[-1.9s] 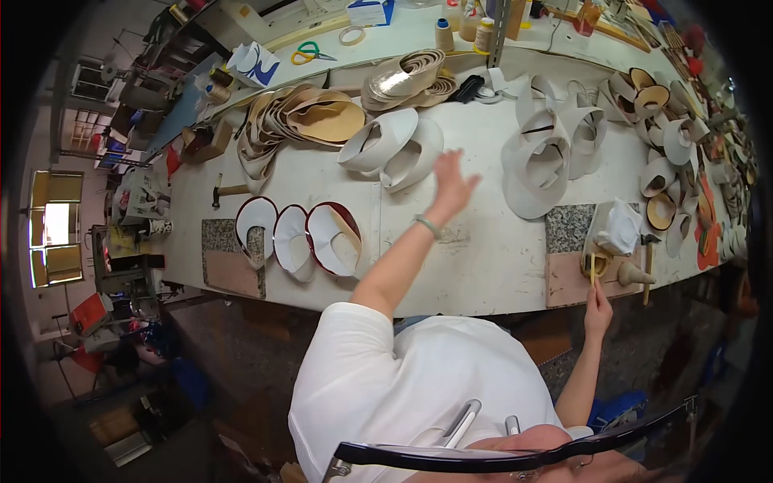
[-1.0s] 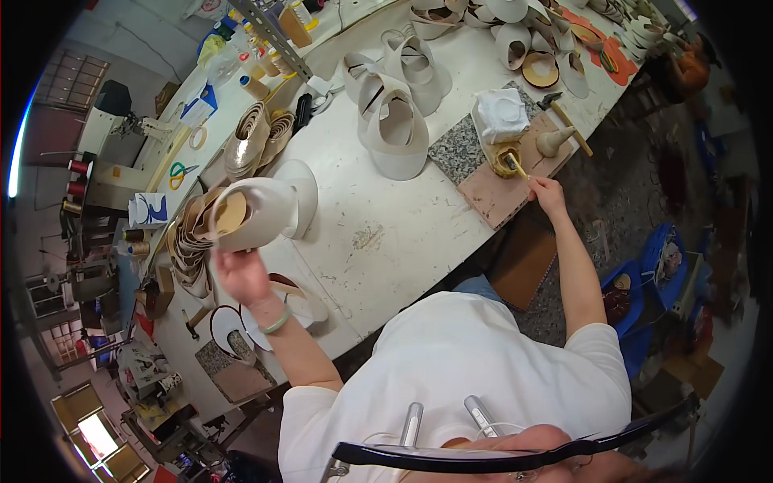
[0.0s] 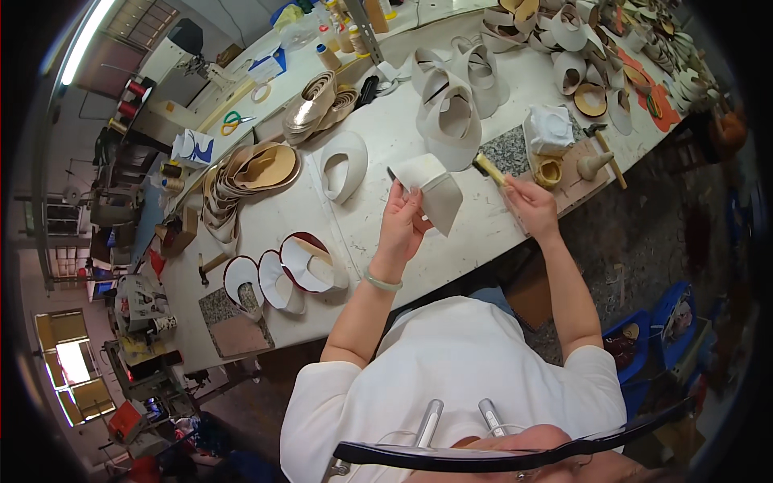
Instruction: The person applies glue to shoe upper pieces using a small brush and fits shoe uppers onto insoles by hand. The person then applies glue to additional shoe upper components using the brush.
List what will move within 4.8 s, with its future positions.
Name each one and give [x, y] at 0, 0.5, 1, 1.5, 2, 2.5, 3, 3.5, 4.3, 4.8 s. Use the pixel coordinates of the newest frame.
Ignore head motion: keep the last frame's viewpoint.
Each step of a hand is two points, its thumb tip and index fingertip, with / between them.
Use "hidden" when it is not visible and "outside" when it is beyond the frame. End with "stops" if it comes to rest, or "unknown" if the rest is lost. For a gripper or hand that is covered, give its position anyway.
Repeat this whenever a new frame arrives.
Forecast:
yellow glue brush: [492, 170] [442, 179] [454, 230] [432, 219] [451, 220] [514, 161] [555, 181] [560, 180] [406, 200] [407, 229]
white shoe upper: [428, 191] [432, 205] [425, 231] [428, 242] [422, 244] [440, 181] [433, 115] stops
white shoe upper: [343, 167] [343, 167] [343, 167] [343, 167] [343, 167] [343, 167] [343, 167] [341, 168] [371, 222] [382, 233]
left hand: [417, 188]/[417, 172] [395, 173]/[410, 165] [424, 254]/[422, 242] [425, 265]/[421, 249] [415, 268]/[411, 251] [439, 210]/[433, 189] [350, 200]/[329, 182] [360, 208]/[342, 182] [362, 244]/[356, 229] [364, 223]/[361, 209]
right hand: [504, 190]/[505, 175] [458, 217]/[453, 188] [473, 228]/[473, 222] [447, 227]/[444, 222] [469, 218]/[466, 215] [530, 179]/[530, 168] [562, 190]/[564, 187] [566, 198]/[568, 195] [425, 205]/[421, 202] [432, 228]/[423, 217]

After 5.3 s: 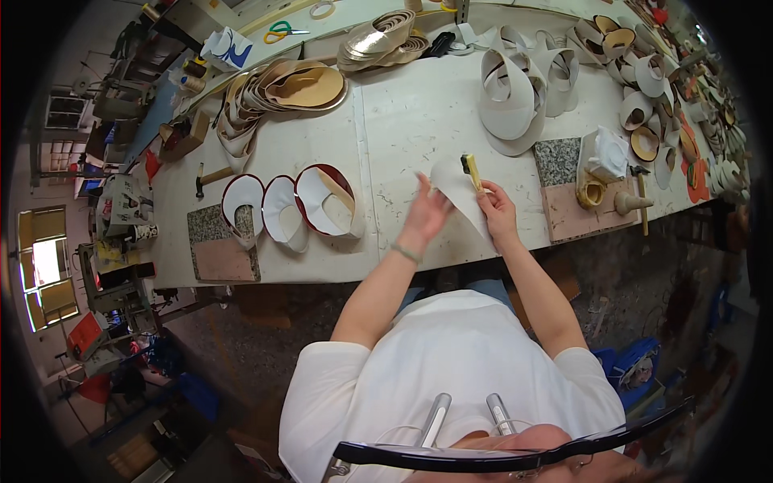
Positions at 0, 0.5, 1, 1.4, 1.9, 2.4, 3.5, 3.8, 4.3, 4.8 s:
yellow glue brush: [473, 173] [476, 163] [479, 199] [491, 195] [459, 212] [598, 198] [485, 163] [486, 201] [470, 177] [490, 213]
white shoe upper: [460, 197] [460, 216] [445, 212] [447, 216] [456, 216] [445, 113] stops
red-edged white shoe upper: [329, 200] [329, 200] [329, 200] [329, 200] [329, 200] [329, 200] [440, 170] [440, 176] [466, 201] [451, 222]
left hand: [436, 183]/[448, 179] [452, 236]/[450, 218] [429, 234]/[427, 217] [433, 231]/[430, 215] [447, 229]/[444, 208] [413, 172]/[380, 150] [435, 177]/[445, 165] [407, 149]/[430, 142] [478, 239]/[476, 217] [438, 239]/[436, 221]
right hand: [479, 194]/[478, 184] [491, 176]/[491, 170] [504, 208]/[503, 201] [499, 215]/[496, 209] [485, 218]/[482, 210] [602, 210]/[606, 211] [508, 184]/[508, 171] [510, 207]/[509, 195] [475, 198]/[475, 196] [507, 224]/[511, 220]

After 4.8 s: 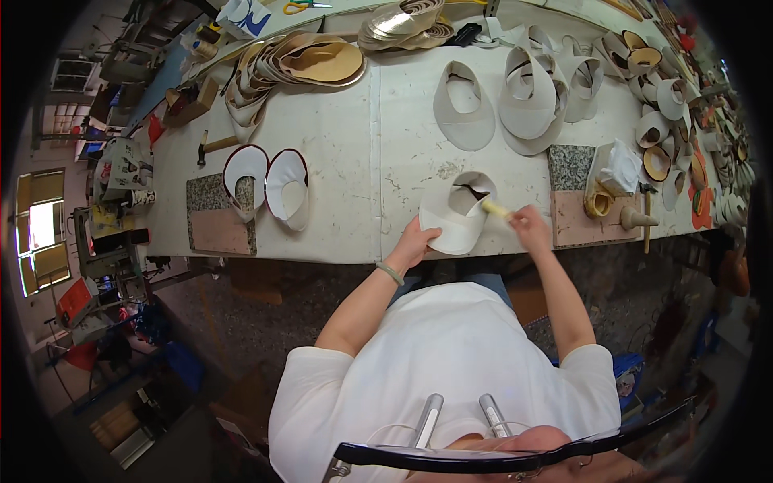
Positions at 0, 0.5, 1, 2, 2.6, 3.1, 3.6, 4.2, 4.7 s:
yellow glue brush: [496, 209] [483, 154] [498, 177] [526, 235] [603, 213] [604, 213] [530, 181] [509, 180] [497, 185]
red-edged white shoe upper: [458, 214] [456, 217] [441, 209] [509, 94] stops
red-edged white shoe upper: [287, 188] [287, 188] [287, 188] [287, 188] [349, 183] [487, 176] [485, 162] [482, 169] [472, 190]
left hand: [442, 229]/[442, 212] [440, 240]/[439, 220] [415, 232]/[418, 217] [459, 132]/[437, 114] [354, 189]/[351, 188] [483, 189]/[482, 166] [495, 193]/[492, 163] [467, 159]/[474, 145] [448, 151]/[467, 148]
right hand: [512, 222]/[516, 219] [499, 163]/[503, 163] [510, 186]/[514, 182] [535, 249]/[536, 245] [606, 226]/[609, 229] [604, 230]/[608, 232] [535, 206]/[539, 203] [525, 203]/[531, 197] [491, 206]/[491, 192]

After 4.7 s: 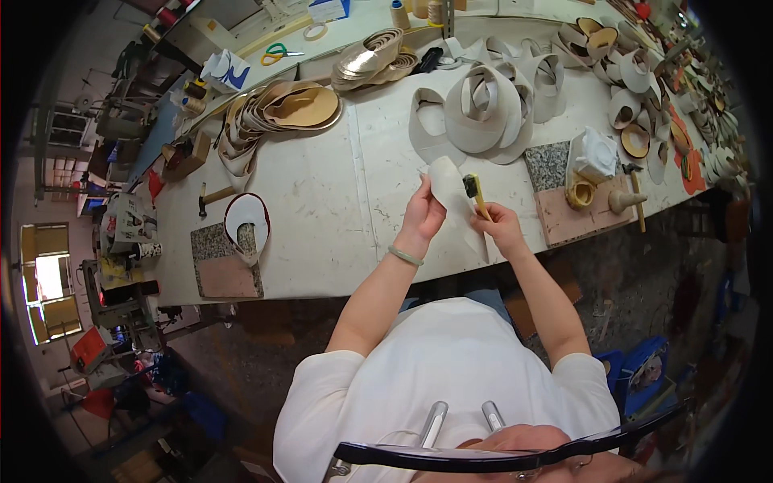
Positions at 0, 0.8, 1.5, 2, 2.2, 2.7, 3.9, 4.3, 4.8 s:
yellow glue brush: [478, 197] [469, 194] [469, 222] [525, 237] [543, 248] [510, 208] [564, 199] [541, 218] [502, 204]
red-edged white shoe upper: [455, 205] [432, 232] [442, 235] [393, 150] stops
red-edged white shoe upper: [246, 226] [246, 226] [246, 226] [246, 226] [246, 226] [302, 221] [518, 178] [515, 188] [486, 204]
left hand: [427, 173]/[444, 167] [421, 257]/[417, 237] [428, 254]/[418, 232] [376, 198]/[344, 189] [289, 240]/[264, 229] [296, 223]/[304, 221] [527, 199]/[525, 171] [492, 164]/[504, 155] [453, 168]/[469, 163]
right hand: [475, 218]/[474, 204] [484, 215]/[479, 208] [490, 223]/[488, 217] [537, 248]/[540, 240] [552, 258]/[555, 253] [518, 227]/[522, 219] [571, 221]/[574, 212] [558, 231]/[559, 218] [509, 219]/[505, 208]

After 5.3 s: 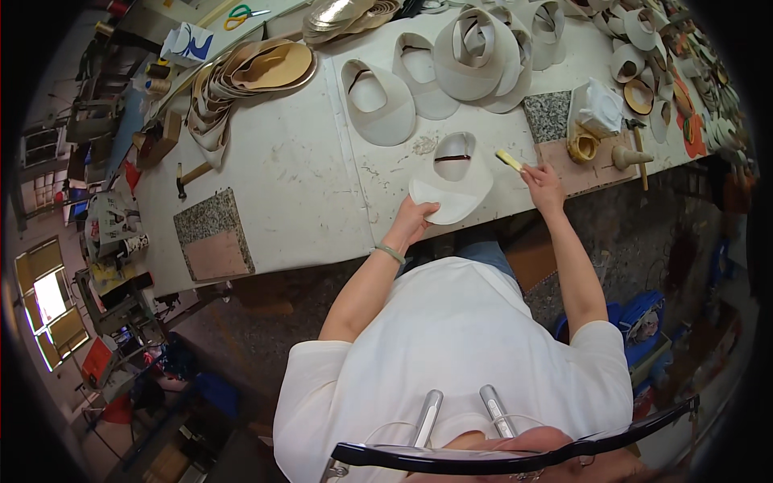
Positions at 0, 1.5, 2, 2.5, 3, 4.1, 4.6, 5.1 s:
yellow glue brush: [510, 161] [455, 167] [570, 175] [585, 154] [585, 163] [587, 170] stops
red-edged white shoe upper: [452, 180] [450, 197] [321, 117] [329, 134] stops
stack of gold shoe uppers: [246, 80] [246, 80] [246, 80] [246, 80] [246, 80] [223, 208] [228, 210] [212, 224]
left hand: [437, 206]/[436, 189] [442, 220]/[439, 189] [338, 151]/[331, 141] [335, 187]/[320, 196] [235, 163]/[218, 171] [205, 262]/[190, 266] [206, 206]/[196, 198] [211, 211]/[217, 198]
right hand: [512, 182]/[512, 176] [475, 175]/[474, 172] [579, 194]/[584, 194] [585, 167]/[589, 167] [565, 166]/[569, 158] [217, 205]/[227, 201] [220, 191]/[229, 187] [221, 201]/[228, 189]

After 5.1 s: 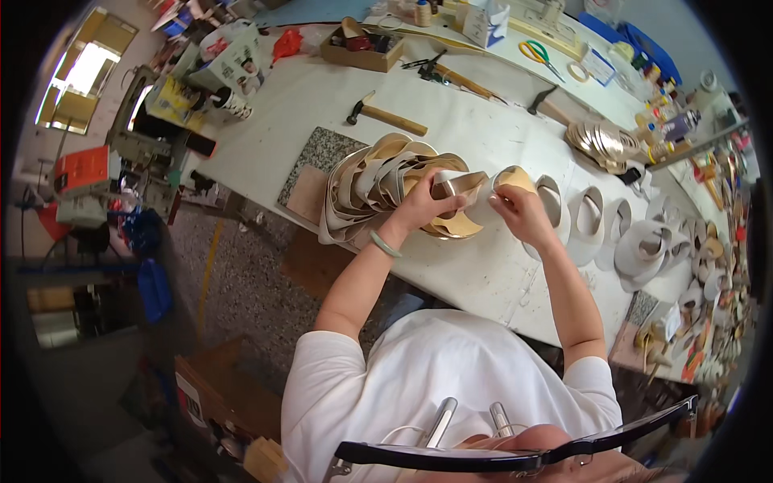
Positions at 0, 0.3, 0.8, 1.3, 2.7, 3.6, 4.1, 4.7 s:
tan-lined white shoe upper: [502, 193] [495, 189] [546, 140] [546, 140] [554, 142] [523, 121] [501, 119] [501, 119]
tan-lined white shoe upper: hidden hidden hidden [484, 212] [483, 122] [452, 113] stops
tan-lined white shoe upper: hidden hidden hidden hidden hidden hidden [449, 202] [451, 221]
left hand: [461, 195]/[457, 184] [441, 208]/[438, 192] [411, 182]/[403, 170] [419, 205]/[421, 193] [465, 126]/[464, 118] [451, 123]/[458, 114] [189, 425]/[140, 451] [399, 198]/[410, 182]
right hand: [490, 203]/[496, 197] [470, 216]/[483, 211] [486, 150]/[495, 143] [517, 198]/[503, 195] [558, 155]/[566, 154] [550, 138]/[553, 142] [417, 201]/[420, 201] [463, 221]/[465, 220]

